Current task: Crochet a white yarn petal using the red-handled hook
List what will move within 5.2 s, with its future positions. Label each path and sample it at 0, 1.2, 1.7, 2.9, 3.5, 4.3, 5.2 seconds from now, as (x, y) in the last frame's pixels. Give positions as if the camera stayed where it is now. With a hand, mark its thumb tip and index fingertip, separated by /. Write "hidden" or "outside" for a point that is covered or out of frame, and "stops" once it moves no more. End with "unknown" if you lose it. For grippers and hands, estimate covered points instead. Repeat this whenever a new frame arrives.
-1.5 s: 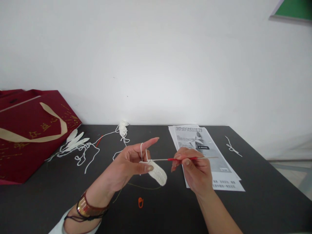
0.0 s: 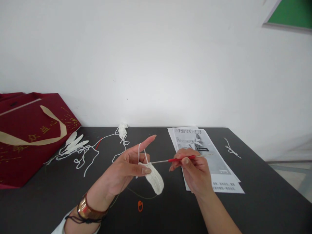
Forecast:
red-handled crochet hook: (179, 159) (181, 165) (183, 169) (167, 158) (167, 155) (164, 168) (178, 158)
white crocheted petal: (155, 179) (148, 201) (145, 213) (157, 171) (159, 167) (160, 158) (159, 184)
left hand: (150, 169)/(153, 138) (145, 190)/(162, 158) (143, 199)/(166, 168) (158, 169)/(160, 143) (159, 163)/(155, 137) (157, 158)/(151, 140) (160, 179)/(159, 146)
right hand: (183, 157)/(179, 158) (185, 161)/(181, 163) (186, 166)/(182, 169) (171, 151)/(167, 154) (173, 148)/(168, 152) (163, 172)/(158, 167) (182, 150)/(178, 156)

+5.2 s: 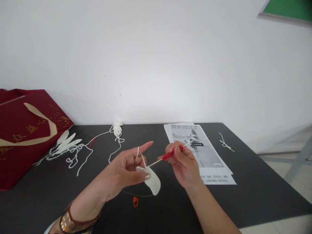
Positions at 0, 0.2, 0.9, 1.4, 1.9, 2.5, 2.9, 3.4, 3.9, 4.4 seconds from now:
red-handled crochet hook: (172, 153) (173, 155) (176, 158) (168, 172) (161, 168) (158, 168) (157, 167) (163, 169) (178, 162) (176, 153)
white crocheted petal: (152, 180) (151, 182) (150, 178) (145, 166) (149, 152) (148, 152) (149, 154) (148, 153) (149, 162) (151, 172)
left hand: (152, 175)/(153, 142) (152, 176)/(152, 144) (151, 172)/(151, 142) (145, 161)/(144, 138) (146, 150)/(135, 130) (145, 150)/(131, 127) (147, 153)/(139, 131) (147, 150)/(134, 126) (150, 158)/(144, 130) (151, 168)/(152, 139)
right hand: (175, 146)/(171, 152) (177, 148)/(172, 154) (178, 155)/(172, 159) (163, 173)/(156, 171) (158, 167)/(153, 162) (157, 172)/(150, 167) (158, 174)/(150, 168) (160, 170)/(154, 165) (173, 162)/(169, 160) (180, 145)/(177, 151)

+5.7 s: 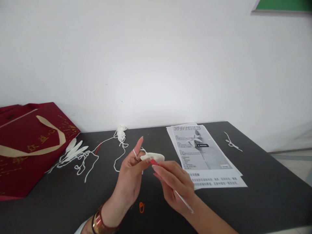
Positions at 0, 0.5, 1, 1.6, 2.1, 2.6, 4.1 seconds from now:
red-handled crochet hook: (161, 171) (170, 158) (176, 158) (177, 165) (179, 168) (175, 161) (164, 155)
white crocheted petal: (154, 157) (153, 170) (150, 175) (141, 195) (138, 206) (145, 194) (154, 168)
left hand: (151, 157)/(143, 137) (149, 165)/(149, 138) (144, 171)/(148, 140) (137, 187)/(156, 154) (134, 197)/(158, 166) (145, 193)/(158, 163) (154, 166)/(153, 143)
right hand: (162, 173)/(155, 167) (171, 157)/(168, 156) (178, 156)/(174, 157) (184, 166)/(179, 166) (184, 168)/(178, 169) (178, 155)/(176, 159) (167, 148)/(164, 152)

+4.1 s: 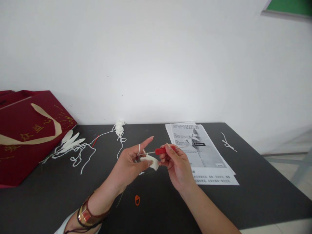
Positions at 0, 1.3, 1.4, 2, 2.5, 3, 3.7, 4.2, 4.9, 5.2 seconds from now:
red-handled crochet hook: (163, 150) (166, 155) (169, 155) (176, 158) (177, 164) (158, 177) (154, 172) (161, 164) stops
white crocheted petal: (153, 162) (150, 181) (150, 183) (150, 184) (149, 176) (148, 157) (147, 148) (153, 149) stops
left hand: (152, 161)/(152, 138) (151, 174)/(157, 152) (151, 176)/(158, 153) (152, 179)/(160, 158) (150, 172)/(156, 160) (147, 156)/(145, 137) (142, 150)/(140, 133) (147, 152)/(143, 134) (146, 149)/(131, 125) (145, 151)/(126, 124)
right hand: (167, 144)/(163, 148) (170, 147)/(167, 153) (172, 148)/(169, 154) (179, 153)/(174, 157) (171, 164)/(167, 167) (154, 179)/(149, 173) (151, 176)/(148, 172) (162, 168)/(155, 163) (161, 170)/(153, 165) (161, 171)/(155, 166)

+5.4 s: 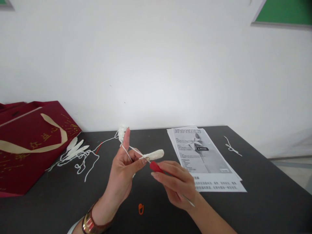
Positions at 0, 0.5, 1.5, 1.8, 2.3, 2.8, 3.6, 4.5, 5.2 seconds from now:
red-handled crochet hook: (161, 172) (163, 168) (159, 174) (160, 171) (162, 169) (160, 174) (177, 170) (179, 162) (170, 153)
white crocheted petal: (154, 155) (153, 154) (154, 157) (153, 156) (153, 156) (152, 155) (154, 163) (156, 183) (156, 160)
left hand: (147, 157)/(127, 131) (147, 155)/(126, 129) (147, 156)/(130, 129) (146, 157)/(128, 128) (148, 158)/(132, 130) (149, 154)/(130, 130) (152, 163)/(140, 133) (153, 180)/(156, 144) (153, 158)/(147, 135)
right hand: (164, 179)/(155, 175) (162, 175)/(155, 171) (163, 182)/(152, 177) (163, 176)/(153, 175) (163, 175)/(155, 171) (161, 178)/(152, 172) (173, 171)/(168, 169) (183, 154)/(178, 160) (173, 148)/(169, 151)

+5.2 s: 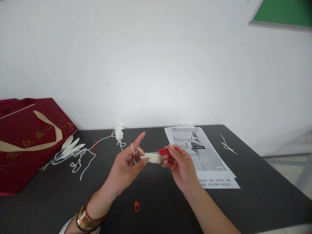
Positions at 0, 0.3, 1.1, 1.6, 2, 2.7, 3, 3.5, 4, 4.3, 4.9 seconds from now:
red-handled crochet hook: (167, 151) (164, 153) (158, 167) (167, 160) (171, 160) (173, 165) (173, 167) (174, 167) (171, 159) (162, 157) (163, 156)
white crocheted petal: (153, 158) (151, 160) (150, 158) (147, 169) (144, 176) (135, 192) (137, 195) (132, 199) (140, 190) (147, 177) (148, 180)
left hand: (149, 156)/(144, 133) (149, 155)/(140, 133) (147, 157)/(143, 136) (145, 162)/(142, 133) (141, 168)/(143, 134) (134, 184)/(153, 149) (136, 185)/(153, 150) (131, 188)/(155, 155) (143, 185)/(155, 154) (149, 172)/(155, 151) (149, 173)/(154, 149)
right hand: (169, 146)/(166, 149) (167, 147)/(164, 150) (159, 172)/(151, 168) (167, 160)/(164, 158) (173, 160)/(170, 159) (177, 165)/(173, 165) (178, 168)/(172, 166) (178, 168)/(174, 168) (173, 153)/(170, 157) (165, 150)/(161, 154) (166, 149)/(162, 153)

